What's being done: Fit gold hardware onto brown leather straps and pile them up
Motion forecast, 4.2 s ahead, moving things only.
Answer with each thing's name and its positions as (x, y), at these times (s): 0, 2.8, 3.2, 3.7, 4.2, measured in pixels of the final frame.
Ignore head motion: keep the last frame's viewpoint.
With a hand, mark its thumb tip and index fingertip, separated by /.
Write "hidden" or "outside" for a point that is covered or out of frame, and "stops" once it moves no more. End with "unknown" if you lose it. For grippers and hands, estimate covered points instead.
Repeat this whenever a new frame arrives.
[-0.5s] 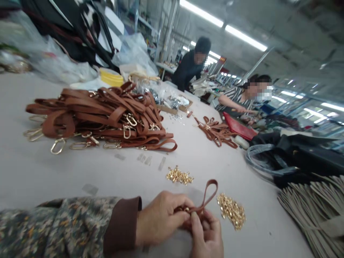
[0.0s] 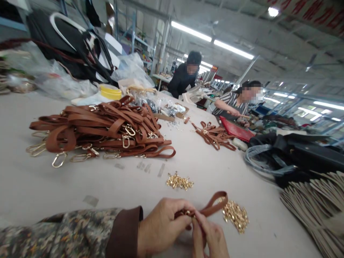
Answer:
brown leather loop strap with gold clasp: hidden (143, 154) (160, 151) (210, 189) (209, 203)
left hand: (191, 223)/(201, 224) (126, 164)/(125, 158) (148, 170)/(145, 173) (195, 206)/(203, 201) (194, 217)/(202, 221)

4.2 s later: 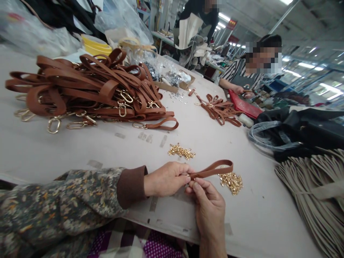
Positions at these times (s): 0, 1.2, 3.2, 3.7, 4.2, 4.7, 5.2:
brown leather loop strap with gold clasp: (209, 171) (215, 171) (222, 188) hidden hidden hidden hidden
brown leather loop strap with gold clasp: (160, 125) (160, 125) (160, 125) (162, 124) (160, 125) (197, 134) (211, 155)
left hand: (193, 181)/(201, 185) (199, 179)/(205, 174) (198, 201)/(196, 193) (153, 131)/(153, 126) (153, 130)/(152, 128) (185, 139)/(189, 150) (203, 168)/(200, 174)
right hand: (194, 184)/(194, 181) (225, 186)/(223, 183) unknown

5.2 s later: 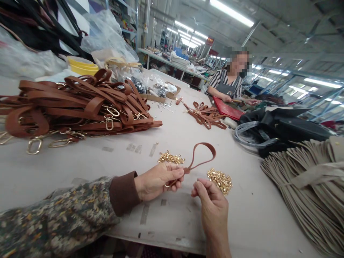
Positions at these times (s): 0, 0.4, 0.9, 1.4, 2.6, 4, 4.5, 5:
brown leather loop strap with gold clasp: (196, 159) (201, 175) (201, 177) (201, 175) (202, 173) hidden outside hidden
left hand: (189, 172)/(187, 178) (189, 187)/(194, 183) (185, 189)/(193, 187) (184, 187)/(192, 190) (187, 182)/(193, 178) (171, 184)/(172, 173) unknown
right hand: (199, 182)/(197, 182) (191, 189)/(190, 186) (188, 190)/(187, 187) (188, 186)/(191, 189) (212, 191)/(213, 188) unknown

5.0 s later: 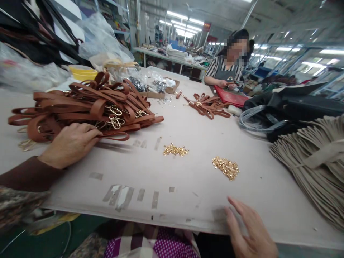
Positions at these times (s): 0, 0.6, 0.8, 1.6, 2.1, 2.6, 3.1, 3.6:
brown leather loop strap with gold clasp: (112, 135) (162, 142) (188, 146) (209, 167) (207, 168) (211, 167) (207, 152) (200, 149)
left hand: (99, 139)/(101, 138) (166, 147)/(165, 151) (191, 168)/(195, 155) (195, 181)/(203, 170) (192, 183)/(204, 186) (191, 183)/(203, 186) (193, 171)/(194, 168) (190, 161)/(194, 156)
right hand: (229, 218)/(229, 201) (180, 167)/(183, 158) (199, 173)/(198, 170) (200, 186)/(200, 182) (195, 185)/(195, 183) (197, 183)/(197, 183) (201, 173)/(204, 174) (217, 167)/(217, 166)

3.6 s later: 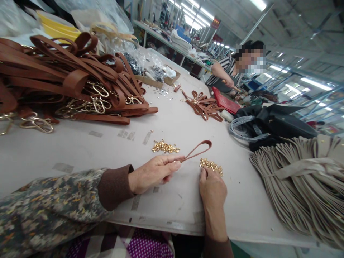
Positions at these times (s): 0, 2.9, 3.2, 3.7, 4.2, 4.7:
brown leather loop strap with gold clasp: hidden hidden (179, 112) (177, 135) (188, 159) (188, 162)

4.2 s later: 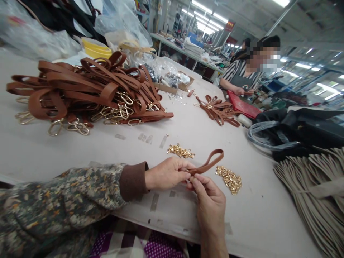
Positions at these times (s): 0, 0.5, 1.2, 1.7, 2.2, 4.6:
brown leather loop strap with gold clasp: (205, 165) (206, 168) (204, 160) (212, 164) (212, 167) hidden
left hand: (192, 179)/(201, 182) (190, 181)/(198, 187) (194, 174)/(201, 173) (195, 170)/(198, 164) (196, 177)/(197, 173) (141, 121)/(136, 124)
right hand: (194, 179)/(193, 176) (192, 181)/(192, 179) (219, 175)/(215, 170) (221, 174)/(219, 176) (205, 182)/(203, 181) (227, 227)/(229, 212)

